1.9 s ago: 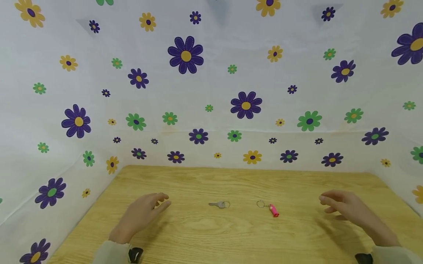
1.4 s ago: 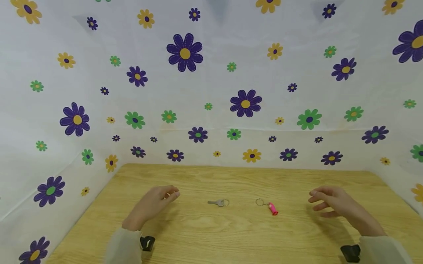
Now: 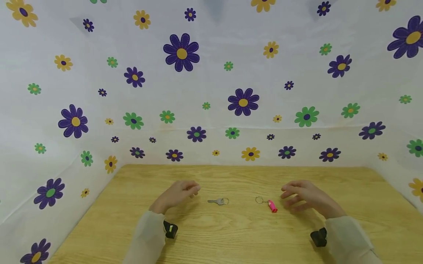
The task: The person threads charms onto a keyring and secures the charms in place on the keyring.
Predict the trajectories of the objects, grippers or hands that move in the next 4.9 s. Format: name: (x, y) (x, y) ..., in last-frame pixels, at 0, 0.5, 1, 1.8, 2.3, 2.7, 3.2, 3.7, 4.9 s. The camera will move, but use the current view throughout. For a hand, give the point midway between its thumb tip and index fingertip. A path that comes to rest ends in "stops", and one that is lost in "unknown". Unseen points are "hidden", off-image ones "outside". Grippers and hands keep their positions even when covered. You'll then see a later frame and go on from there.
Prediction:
left hand: (202, 186) (209, 187) (214, 187) (220, 193) (221, 198) (220, 201) (223, 200) (222, 201) (227, 195)
right hand: (281, 188) (277, 189) (273, 191) (268, 200) (267, 202) (268, 202) (267, 198) stops

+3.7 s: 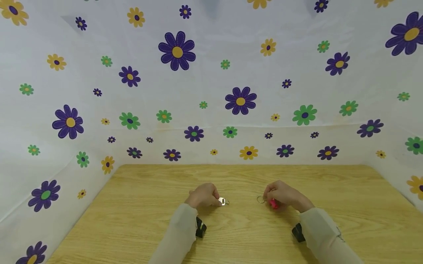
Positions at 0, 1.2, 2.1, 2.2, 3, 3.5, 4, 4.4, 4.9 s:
silver key with small ring: (221, 201) (221, 197) (221, 195) (221, 195) (227, 195) (232, 195) (238, 196) (239, 195) (236, 194)
pink charm with keyring: (273, 203) hidden (267, 199) (266, 199) (269, 202) (266, 202) (263, 203) stops
left hand: (220, 201) (225, 195) (227, 195) (227, 195) (232, 196) (236, 195) (242, 196) (243, 196) (240, 193)
right hand: (265, 197) (266, 196) (264, 198) (263, 199) (257, 199) (253, 198) (250, 200) stops

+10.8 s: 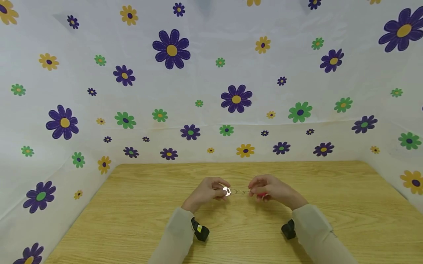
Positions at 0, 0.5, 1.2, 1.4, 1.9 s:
pink charm with keyring: (260, 195) (256, 189) (257, 187) stops
left hand: (229, 187) (226, 184) (223, 181) stops
right hand: (250, 188) (253, 185) (256, 183) (256, 181) (258, 179)

